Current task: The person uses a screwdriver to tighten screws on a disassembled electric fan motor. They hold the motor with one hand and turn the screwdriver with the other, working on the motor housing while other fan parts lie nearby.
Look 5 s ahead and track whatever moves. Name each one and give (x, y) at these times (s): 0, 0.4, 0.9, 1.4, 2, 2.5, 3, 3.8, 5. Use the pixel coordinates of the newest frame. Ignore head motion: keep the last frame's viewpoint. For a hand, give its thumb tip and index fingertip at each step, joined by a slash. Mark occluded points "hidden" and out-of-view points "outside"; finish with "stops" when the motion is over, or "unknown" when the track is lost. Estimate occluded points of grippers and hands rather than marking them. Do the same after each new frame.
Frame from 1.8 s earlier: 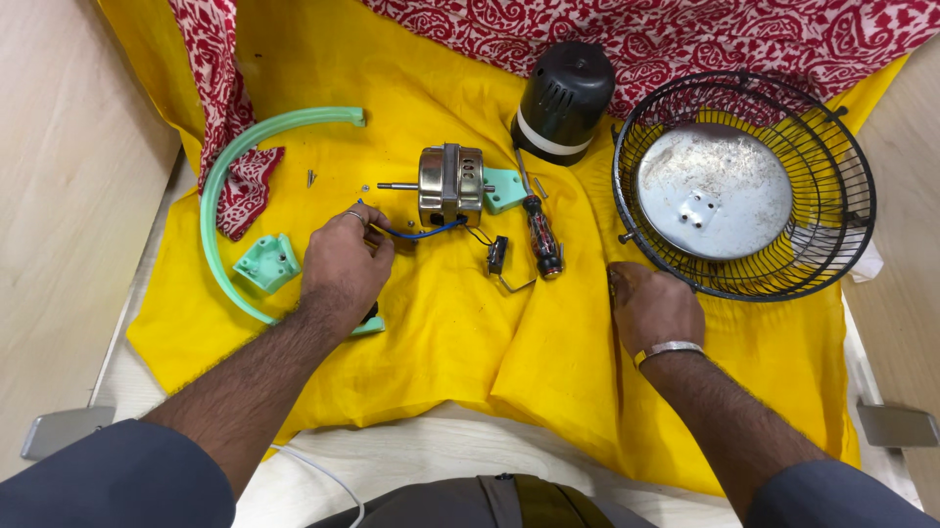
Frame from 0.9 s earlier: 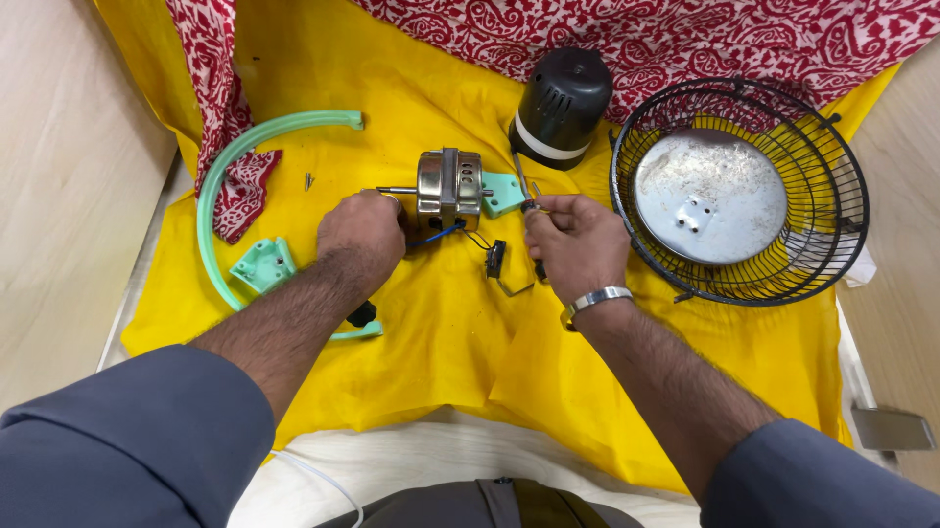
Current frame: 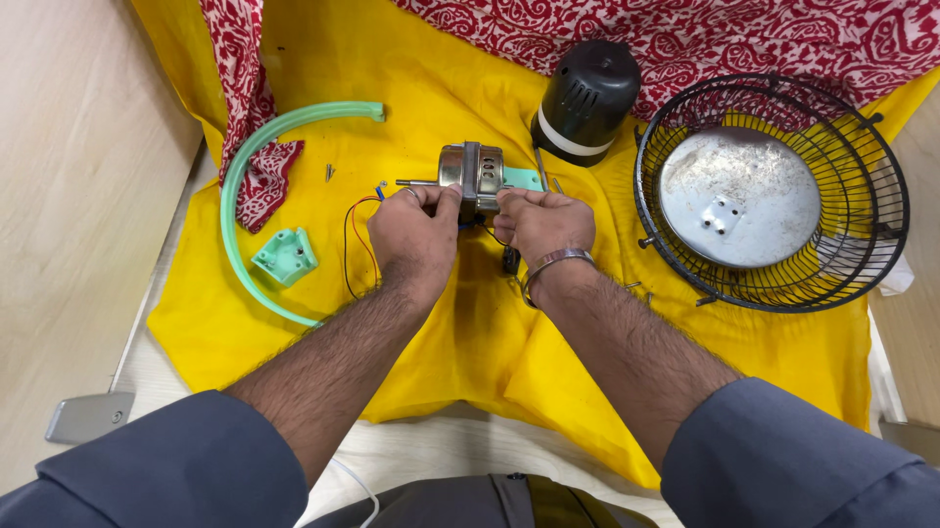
screwdriver with black and red handle: (542, 173) (542, 173) (542, 173) (542, 173) (555, 211) (617, 168) (614, 201) (593, 205) (602, 192)
left hand: (453, 187)/(450, 203) (457, 188)/(452, 202) (464, 200)/(456, 200) stops
right hand: (502, 195)/(504, 197) (494, 199)/(500, 203) (486, 201)/(500, 201) (488, 202)/(499, 204) (555, 232)/(573, 222) (646, 164)/(649, 174) (665, 173)/(693, 198) (637, 181)/(671, 204) (670, 167)/(700, 181)

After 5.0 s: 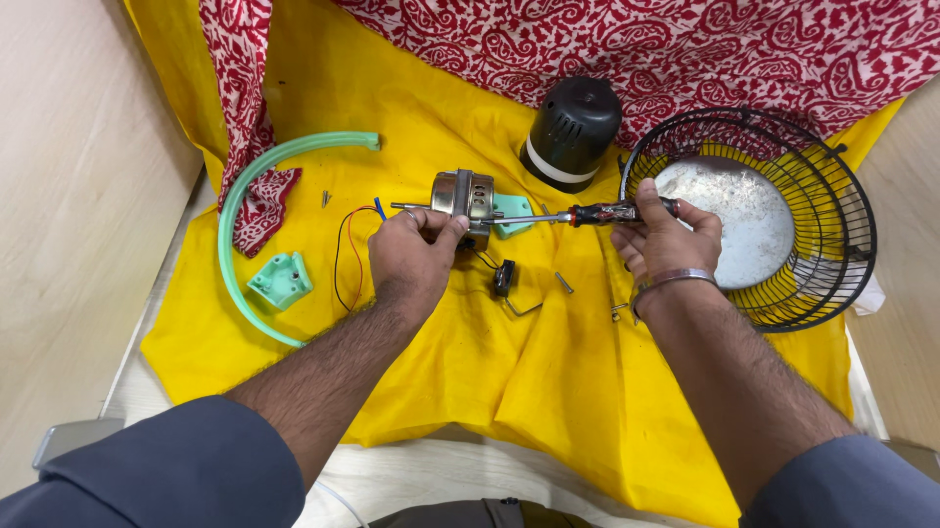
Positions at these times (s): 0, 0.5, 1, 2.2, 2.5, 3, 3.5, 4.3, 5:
right hand: (647, 190)/(676, 204) (639, 189)/(676, 198) (636, 191)/(674, 198) (633, 196)/(670, 209) (639, 189)/(672, 200) (645, 194)/(674, 202) (635, 202)/(671, 215) stops

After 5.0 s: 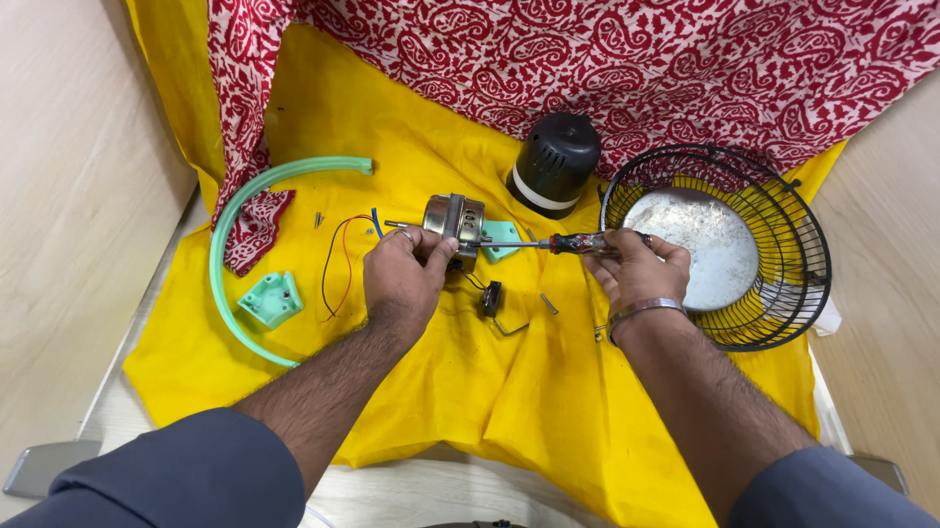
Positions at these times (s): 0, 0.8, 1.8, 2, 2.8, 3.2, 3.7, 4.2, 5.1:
left hand: (451, 243)/(440, 252) (439, 241)/(427, 238) (439, 241)/(427, 191) stops
right hand: (613, 229)/(648, 235) (610, 238)/(639, 248) (620, 243)/(618, 249) (618, 243)/(622, 250) (617, 242)/(638, 254) (621, 237)/(649, 245) stops

